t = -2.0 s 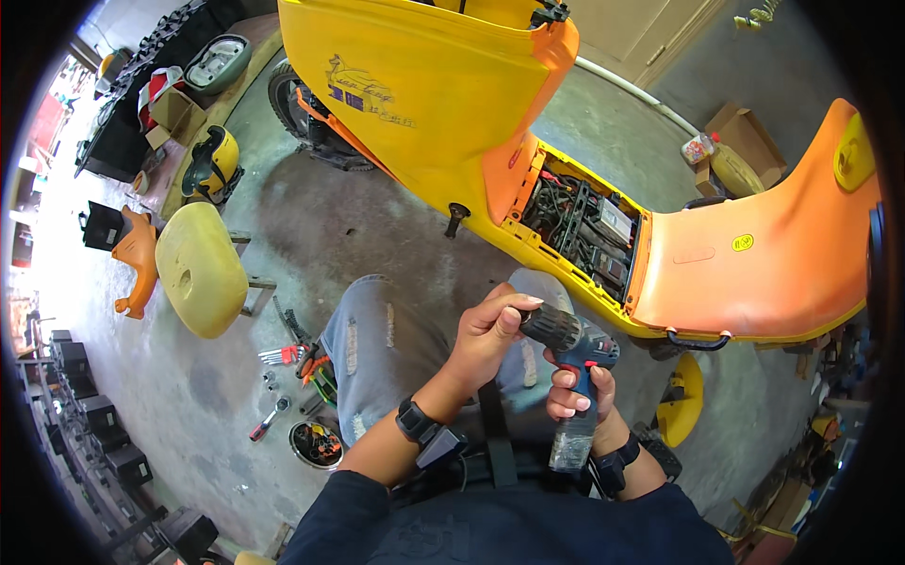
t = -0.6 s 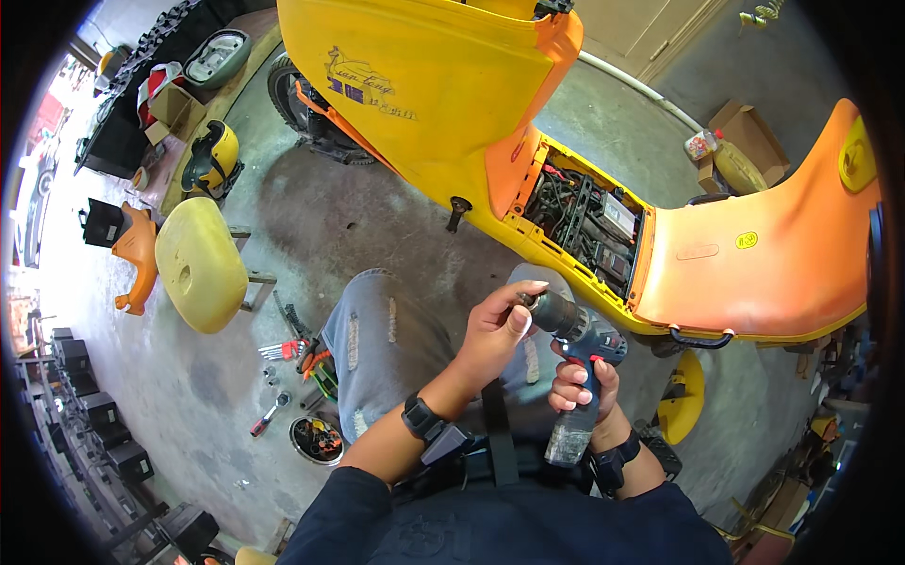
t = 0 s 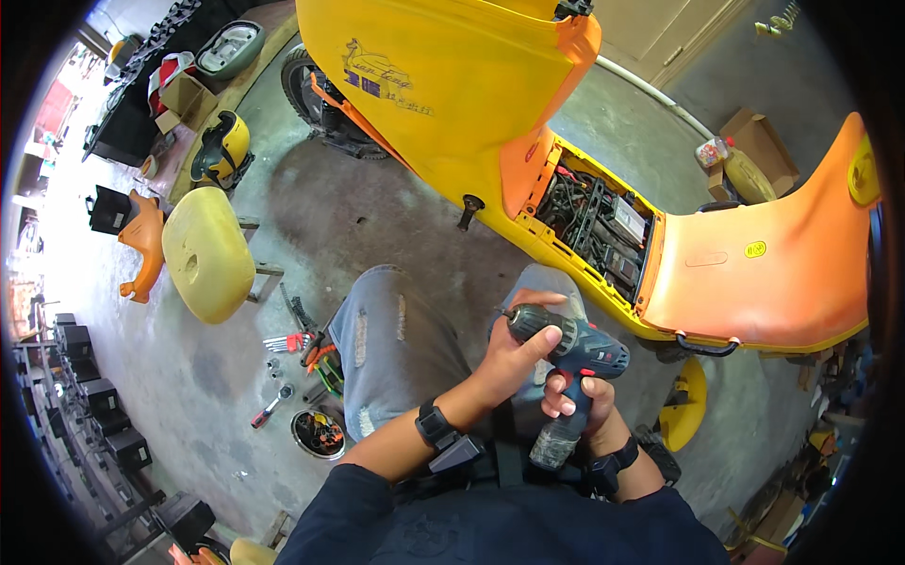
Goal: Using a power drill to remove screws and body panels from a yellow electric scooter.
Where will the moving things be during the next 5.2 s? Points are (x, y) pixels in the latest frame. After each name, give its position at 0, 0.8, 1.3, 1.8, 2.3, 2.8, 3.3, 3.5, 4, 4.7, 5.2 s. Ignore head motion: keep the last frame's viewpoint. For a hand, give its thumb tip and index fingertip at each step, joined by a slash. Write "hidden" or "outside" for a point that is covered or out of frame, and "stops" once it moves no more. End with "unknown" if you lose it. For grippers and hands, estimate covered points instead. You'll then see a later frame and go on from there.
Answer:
blue cordless drill: (577, 364) (567, 373) (572, 365) (574, 361) (615, 350) (610, 394) (571, 312) (558, 293) (568, 268) (570, 284) (572, 295)
small dark screw: (499, 274) (499, 274) hidden hidden hidden hidden (469, 288) (413, 351) (339, 432) hidden hidden
left hand: (559, 334)/(564, 312) (532, 330)/(552, 317) (480, 309)/(545, 311) (477, 283)/(530, 295) (483, 276)/(481, 275) (504, 276)/(497, 278) (464, 272)/(476, 279) (394, 336)/(407, 335) (333, 435)/(336, 431) (300, 300)/(301, 283) (441, 223)/(450, 227)
right hand: (596, 381)/(553, 360) (570, 394)/(540, 371) (594, 378)/(542, 360) (596, 375)/(545, 354) (629, 363)/(588, 335) (627, 408)/(586, 382) (589, 310)/(557, 297) (575, 287)/(543, 277) (584, 261)/(558, 251) (575, 257)/(556, 253) (582, 278)/(564, 276)

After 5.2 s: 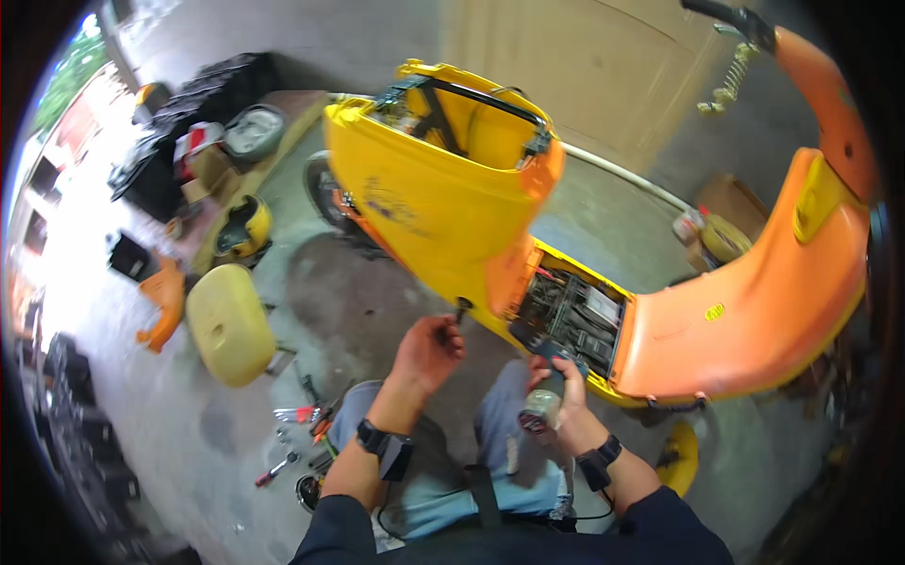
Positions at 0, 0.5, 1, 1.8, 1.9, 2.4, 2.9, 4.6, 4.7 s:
blue cordless drill: (549, 376) (574, 407) (602, 451) outside outside (627, 500) (626, 347) (580, 231) (580, 229)
left hand: (439, 321)/(446, 324) (440, 364)/(449, 360) (444, 417)/(453, 430) (483, 554)/(494, 558) (485, 560)/(498, 564) (411, 528)/(422, 524) (411, 438)/(428, 440) (533, 276)/(525, 266) (532, 275)/(525, 266)
right hand: (556, 361)/(541, 360) (574, 414)/(546, 413) (604, 466)/(573, 473) outside outside (621, 494)/(611, 498) (619, 338)/(611, 347) (573, 233)/(569, 238) (573, 232)/(570, 238)

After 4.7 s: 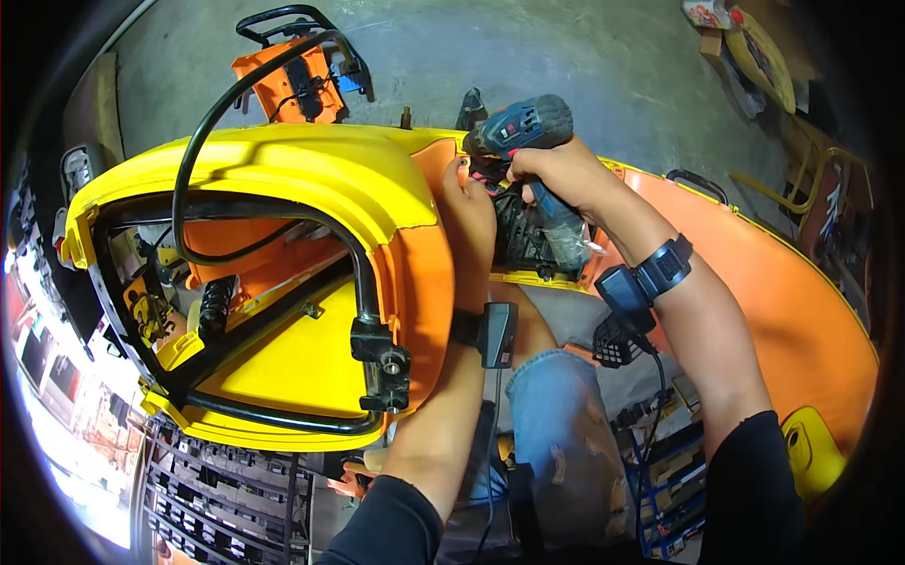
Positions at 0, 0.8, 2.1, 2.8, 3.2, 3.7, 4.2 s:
blue cordless drill: (530, 147) (532, 132) (537, 138) (541, 136) (556, 138) (588, 222) (594, 254)
left hand: (466, 182)/(452, 159) (477, 168)/(464, 155) (470, 170)/(458, 155) (472, 160)/(460, 149) (473, 156)/(462, 152) (467, 150)/(456, 148) (466, 146)/(455, 153)
right hand: (516, 166)/(512, 165) (514, 147)/(521, 155) (522, 154)/(523, 161) (528, 154)/(530, 161) (545, 157)/(541, 160) (586, 229)/(571, 223) (590, 262)/(575, 254)

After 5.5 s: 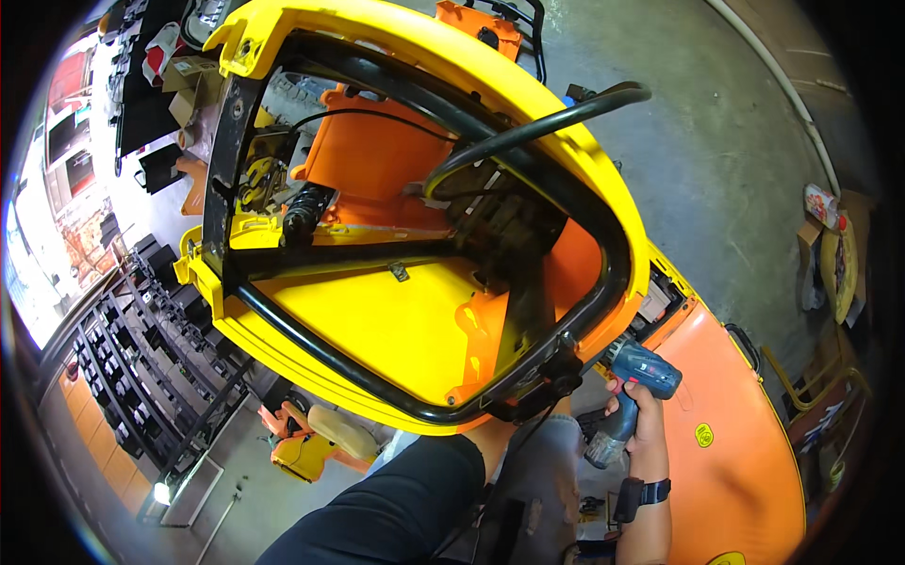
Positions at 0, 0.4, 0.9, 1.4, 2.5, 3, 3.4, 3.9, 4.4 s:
blue cordless drill: (633, 383) (631, 385) (634, 381) (636, 379) (640, 376) (638, 375) (638, 376) (640, 426) (612, 452)
left hand: (603, 335)/(596, 328) (605, 347)/(598, 340) (608, 359)/(602, 352) (616, 368)/(614, 367) (623, 333)/(624, 340) (554, 375)/(557, 391) (440, 396)/(434, 405) (277, 240)/(279, 250) (212, 183)/(228, 175)
right hand: (631, 384)/(622, 373) (628, 385)/(621, 374) (632, 381)/(623, 371) (633, 382)/(623, 371) (636, 376)/(628, 364) (634, 374)/(627, 367) (633, 371)/(628, 370) (638, 421)/(632, 423) (609, 448)/(605, 446)

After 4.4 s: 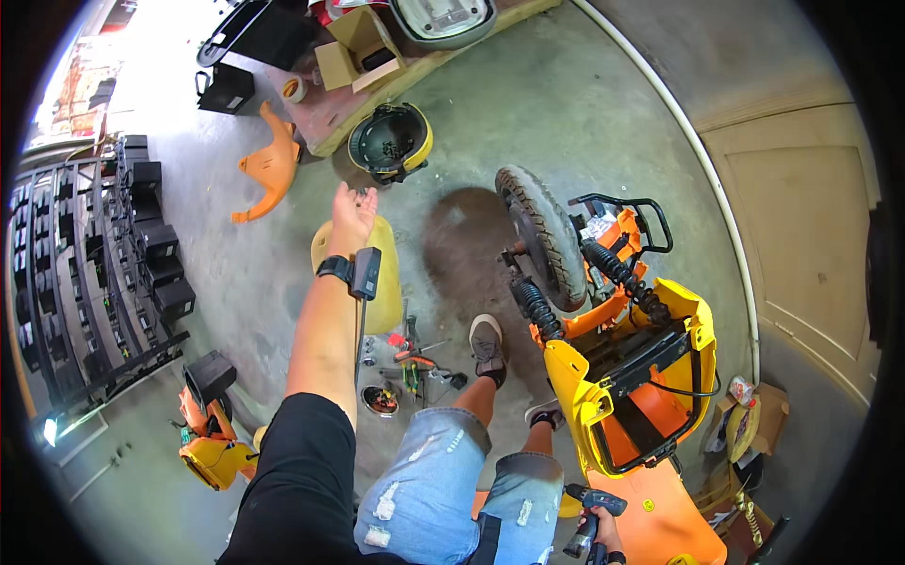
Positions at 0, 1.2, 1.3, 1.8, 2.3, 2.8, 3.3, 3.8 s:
blue cordless drill: (594, 511) (536, 542) (522, 545) (461, 550) (429, 561) (418, 564) outside outside
yellow helmet with black lining: (390, 141) (390, 141) (390, 141) (390, 144) (372, 146) (604, 428) outside (542, 524)
left hand: (344, 185)/(361, 187) (382, 178)/(383, 179) (402, 178)/(391, 170) (417, 170)/(407, 164) (362, 221)/(369, 202) (414, 506)/(444, 496) outside (514, 526)/(515, 519)
right hand: (593, 509)/(588, 508) (538, 540)/(527, 543) (523, 546)/(514, 550) (455, 549)/(440, 548) (423, 554)/(414, 551) (366, 517)/(370, 511) (398, 514)/(392, 507) outside

